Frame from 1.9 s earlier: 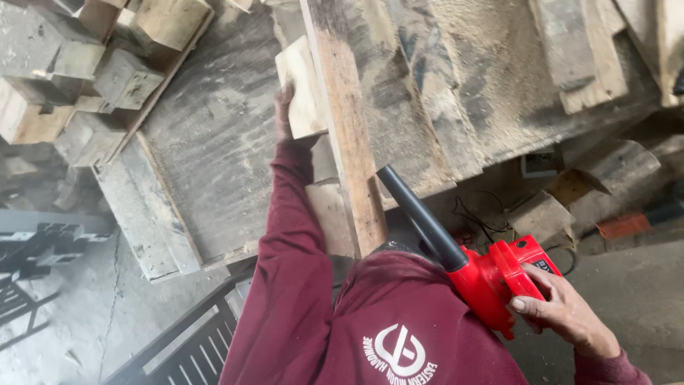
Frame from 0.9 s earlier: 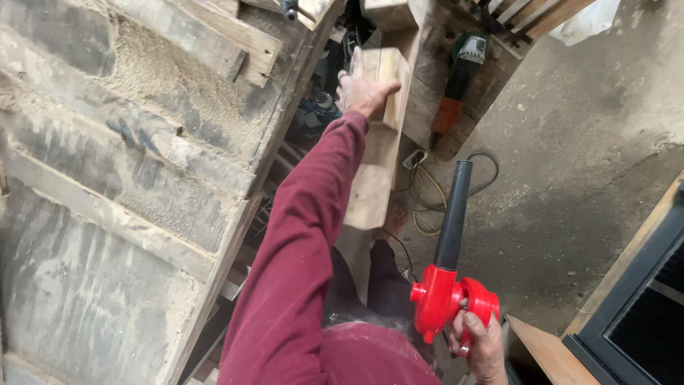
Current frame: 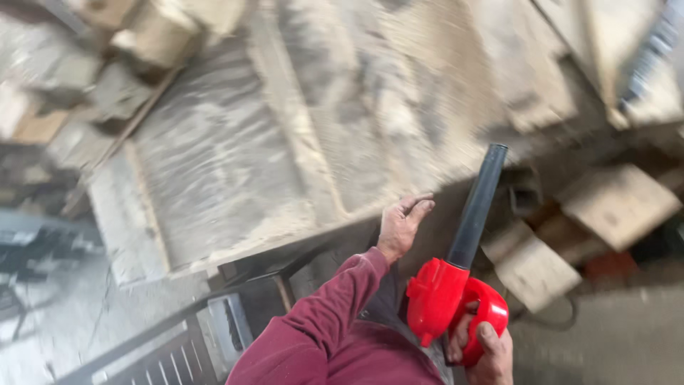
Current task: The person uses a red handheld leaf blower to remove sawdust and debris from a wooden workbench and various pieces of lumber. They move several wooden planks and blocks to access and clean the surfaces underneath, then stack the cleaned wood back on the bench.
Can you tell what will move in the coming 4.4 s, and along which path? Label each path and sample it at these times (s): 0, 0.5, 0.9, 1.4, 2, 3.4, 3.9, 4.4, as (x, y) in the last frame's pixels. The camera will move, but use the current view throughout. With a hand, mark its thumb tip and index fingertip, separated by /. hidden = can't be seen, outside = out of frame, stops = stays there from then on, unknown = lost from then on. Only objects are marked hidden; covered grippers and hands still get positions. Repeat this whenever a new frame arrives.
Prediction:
red handheld leaf blower: (447, 289) (345, 174) (339, 138) (335, 135) (368, 180) (416, 236) (479, 323) (516, 313)
pallet board with three blocks, stamped: hidden outside outside outside (270, 83) (335, 96) (411, 96) (408, 112)
left hand: (429, 201)/(433, 192) (260, 22)/outside (229, 2)/outside (257, 47)/(230, 6) (290, 131)/(241, 86) (295, 86)/(326, 79) (370, 72)/(392, 75) (358, 92)/(384, 86)
right hand: (488, 324)/(470, 302) (366, 176)/(371, 171) (358, 135)/(364, 142) (357, 131)/(359, 140) (386, 189)/(387, 198) (435, 266)/(436, 254) (497, 369)/(496, 341) (543, 351)/(533, 334)

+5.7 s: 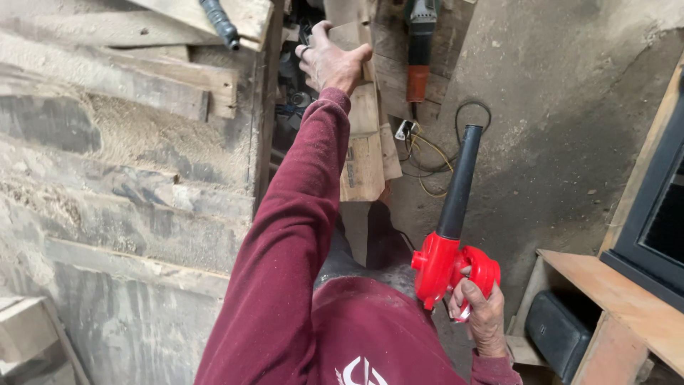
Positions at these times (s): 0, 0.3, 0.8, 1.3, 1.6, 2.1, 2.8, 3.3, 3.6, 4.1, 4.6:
red handheld leaf blower: (445, 259) (450, 243) (468, 234) (456, 240) (451, 232) (395, 220) (280, 189) (252, 191) (230, 192) (214, 222) (207, 220)
pallet board with three blocks, stamped: (358, 75) (370, 63) (411, 47) (406, 62) (404, 68) (400, 55) stops
grey weathered plank: (91, 77) (91, 77) (91, 77) (91, 77) (91, 77) (105, 72) (121, 67) (63, 145) (118, 151) stops
tan plank with notched end: (171, 73) (171, 73) (171, 73) (171, 73) (171, 73) (164, 70) (154, 66) (17, 158) (85, 179) (60, 205) (84, 192)
left hand: (366, 53)/(324, 23) (377, 41)/(333, 13) (429, 37)/(385, 15) (423, 49)/(387, 37) (413, 65)/(399, 29) (362, 159)/(359, 146) (138, 62)/(153, 77) (103, 170)/(73, 175) (128, 176)/(133, 179) (78, 226)/(103, 213) (133, 200)/(114, 211)
right hand: (469, 282)/(464, 269) (480, 263)/(472, 252) (493, 255)/(486, 247) (478, 259)/(473, 251) (473, 251)/(469, 243) (416, 233)/(414, 220) (294, 197)/(305, 188) (262, 196)/(272, 185) (237, 197)/(250, 186) (213, 230)/(228, 219) (201, 210)/(222, 208)

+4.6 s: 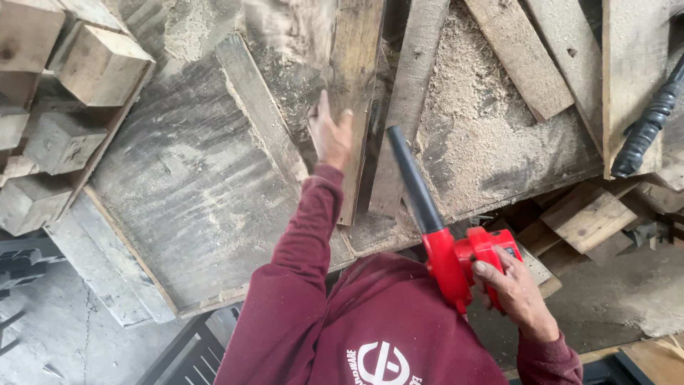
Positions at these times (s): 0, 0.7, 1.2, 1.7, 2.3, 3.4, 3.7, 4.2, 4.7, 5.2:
red handheld leaf blower: (454, 255) (449, 255) (467, 263) (464, 283) (468, 278) (490, 362) outside outside (507, 373) (507, 304)
grey weathered plank: (415, 80) (415, 80) (415, 80) (415, 80) (415, 80) (444, 172) (450, 287) (629, 232) (614, 229) (614, 229)
tan plank with notched end: (355, 80) (337, 94) (370, 102) (393, 78) (394, 88) (395, 163) (497, 192) (604, 208) (599, 222) (599, 222)
left hand: (353, 111)/(319, 91) (305, 111)/(340, 95) (366, 135)/(362, 118) (408, 43)/(394, 20) (420, 50)/(403, 24) (418, 191)/(441, 182) (562, 245)/(557, 188) (607, 269)/(642, 237) (563, 256)/(582, 234) (637, 135)/(595, 137)
right hand: (477, 260)/(474, 259) (467, 273)/(464, 257) (496, 273)/(481, 266) (482, 296)/(481, 291) (481, 296)/(477, 284) outside/(499, 365) outside outside outside (534, 344)/(515, 321)

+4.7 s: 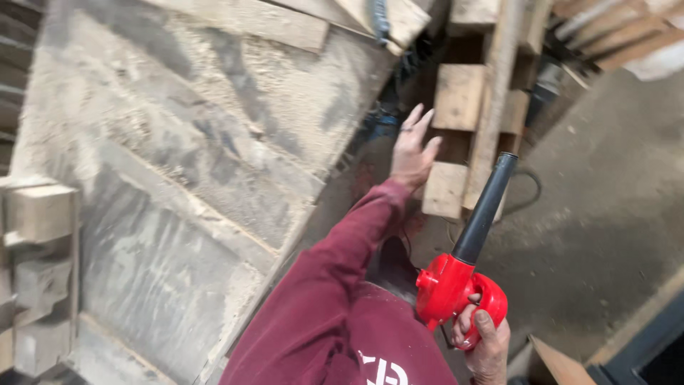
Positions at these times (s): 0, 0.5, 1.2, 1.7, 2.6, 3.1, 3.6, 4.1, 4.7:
red handheld leaf blower: (452, 281) (386, 208) (379, 211) (364, 279) (291, 333) (307, 292) (341, 182) (343, 137) (369, 130)
claw hammer with black grip: (379, 19) outside (274, 93) (244, 265) (185, 359) (179, 347) stops
narrow light wooden plank: (240, 16) (240, 16) (240, 16) hidden hidden hidden (254, 36) (237, 41) outside
left hand: (436, 139)/(427, 109) (393, 4)/(383, 30) (289, 158)/(274, 146) (283, 295)/(274, 299) (218, 346)/(230, 340) (290, 268)/(297, 260) (309, 71)/(289, 41) (290, 83)/(293, 57) (355, 14)/outside
right hand: (483, 312)/(473, 295) (415, 226)/(409, 220) (394, 222)/(398, 216) (378, 288)/(380, 271) (294, 336)/(300, 326) (325, 306)/(331, 289) (362, 183)/(363, 184) (363, 130)/(367, 139) (401, 133)/(393, 140)

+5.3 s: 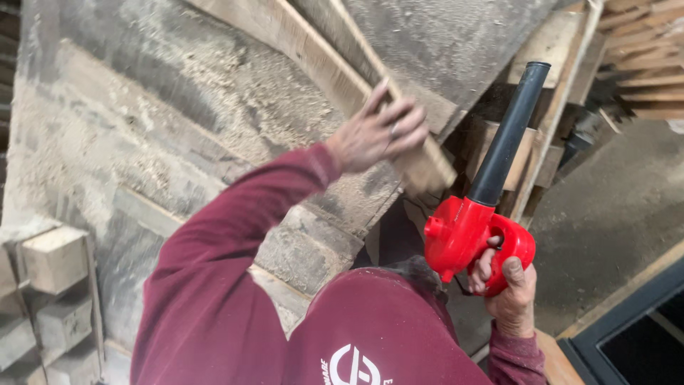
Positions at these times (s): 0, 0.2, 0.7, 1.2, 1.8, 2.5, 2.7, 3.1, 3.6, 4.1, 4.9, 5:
red handheld leaf blower: (468, 230) (446, 236) (415, 244) (407, 275) (394, 304) (409, 329) (413, 326) (427, 300) (430, 310) (398, 304) (431, 338) (444, 338)
narrow light wooden plank: (326, 70) (280, 105) (288, 119) (293, 158) (304, 153) (291, 159) (297, 152) (312, 131) (305, 165) (249, 210) (443, 226) (472, 212)
wide pale wooden plank: (379, 80) (323, 108) (345, 135) (345, 135) (345, 135) (345, 135) (345, 135) (345, 126) (299, 162) (264, 190) (433, 216) (460, 203)
left hand: (377, 142)/(426, 131) (340, 225)/(366, 182) (297, 117)/(266, 118) (294, 169)/(283, 154) (292, 155)/(295, 144) (251, 149)/(293, 132) (263, 142)/(304, 129) (359, 157)/(295, 146) (302, 152)/(275, 122) (226, 229)/(265, 192) (438, 257)/(438, 205) (473, 238)/(466, 189)
right hand: (518, 264)/(493, 239) (482, 261)/(468, 240) (444, 261)/(437, 245) (431, 274)/(431, 287) (415, 307)/(421, 322) (429, 345)/(429, 328) (435, 337)/(433, 325) (454, 311)/(449, 301) (455, 327)/(449, 309) (418, 315)/(420, 307) (460, 363)/(442, 343) (479, 362)/(459, 347)

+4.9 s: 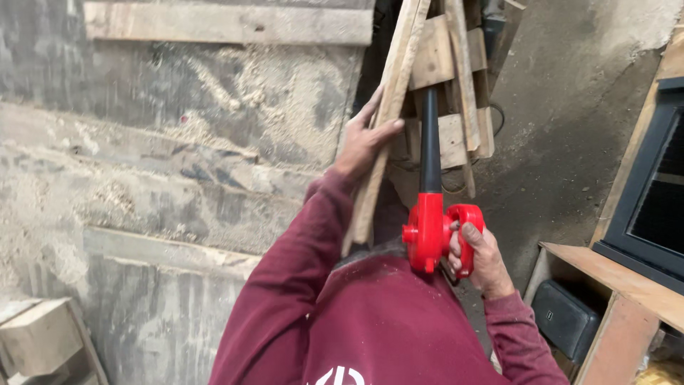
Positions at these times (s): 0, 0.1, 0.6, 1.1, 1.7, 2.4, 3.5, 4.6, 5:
red handheld leaf blower: (436, 222) (452, 222) (525, 190) (538, 160) (446, 180) (422, 207) (443, 227) (439, 232) (446, 227)
narrow light wooden plank: (393, 102) (417, 86) (450, 45) (453, 40) hidden hidden hidden hidden hidden
wide pale wooden plank: (382, 102) (404, 85) (434, 41) (437, 44) (442, 62) stops
narrow plank with knot hole: (228, 24) (228, 24) (228, 24) (228, 24) (236, 3) (208, 103) (305, 70) (283, 76) (369, 26)
left hand: (399, 126)/(381, 87) (426, 103)/(401, 68) (466, 75)/(415, 47) (451, 64)/(416, 51) (312, 72)/(330, 43) (275, 102)/(219, 106) (308, 71)/(295, 70) (271, 51)/(252, 49) (319, 1)/outside
right hand: (472, 224)/(451, 226) (492, 221)/(471, 227) (555, 182)/(545, 203) (577, 156)/(553, 161) (484, 172)/(468, 181) (445, 197)/(450, 214) (464, 228)/(452, 221) (461, 238)/(451, 230) (461, 236)/(455, 228)

